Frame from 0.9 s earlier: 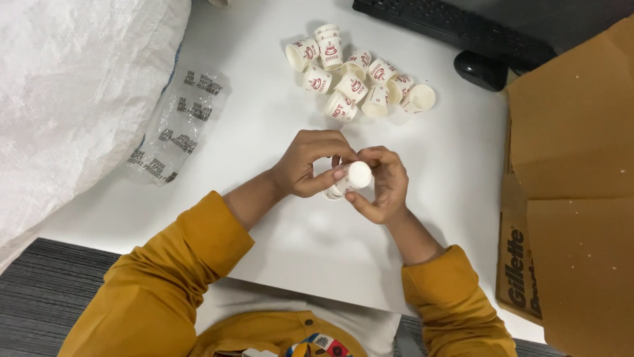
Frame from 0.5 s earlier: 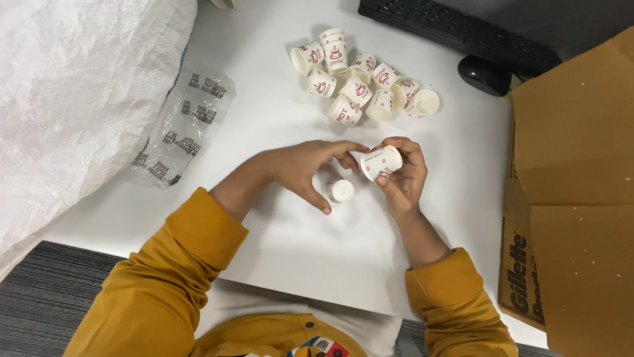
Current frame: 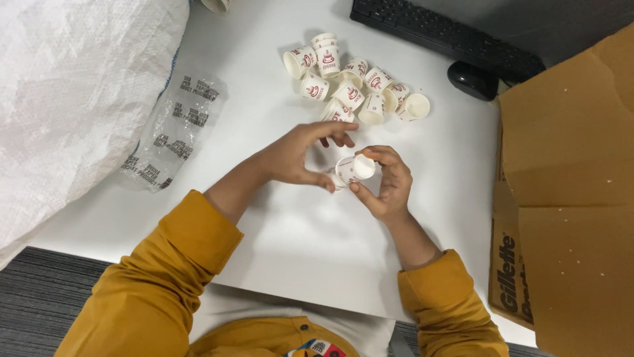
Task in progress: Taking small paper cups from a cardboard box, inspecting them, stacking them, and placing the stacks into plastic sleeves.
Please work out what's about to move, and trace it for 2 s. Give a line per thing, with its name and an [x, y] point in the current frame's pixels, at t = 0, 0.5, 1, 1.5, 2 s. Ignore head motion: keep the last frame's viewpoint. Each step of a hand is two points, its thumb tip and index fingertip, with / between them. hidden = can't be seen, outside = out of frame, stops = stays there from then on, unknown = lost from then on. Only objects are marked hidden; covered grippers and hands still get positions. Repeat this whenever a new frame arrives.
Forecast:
white paper cup with red print: [356, 169] [341, 175] [338, 179] stops
white paper cup with red print: [338, 114] [338, 114] [338, 114] [338, 114] [340, 129]
left hand: [333, 198]/[357, 129] [337, 178]/[351, 155] [337, 178]/[345, 162] [337, 177]/[336, 160] [331, 141]/[328, 126]
right hand: [352, 182]/[367, 153] [338, 191]/[347, 163] [331, 193]/[346, 168] [335, 196]/[343, 166] [349, 168]/[357, 136]

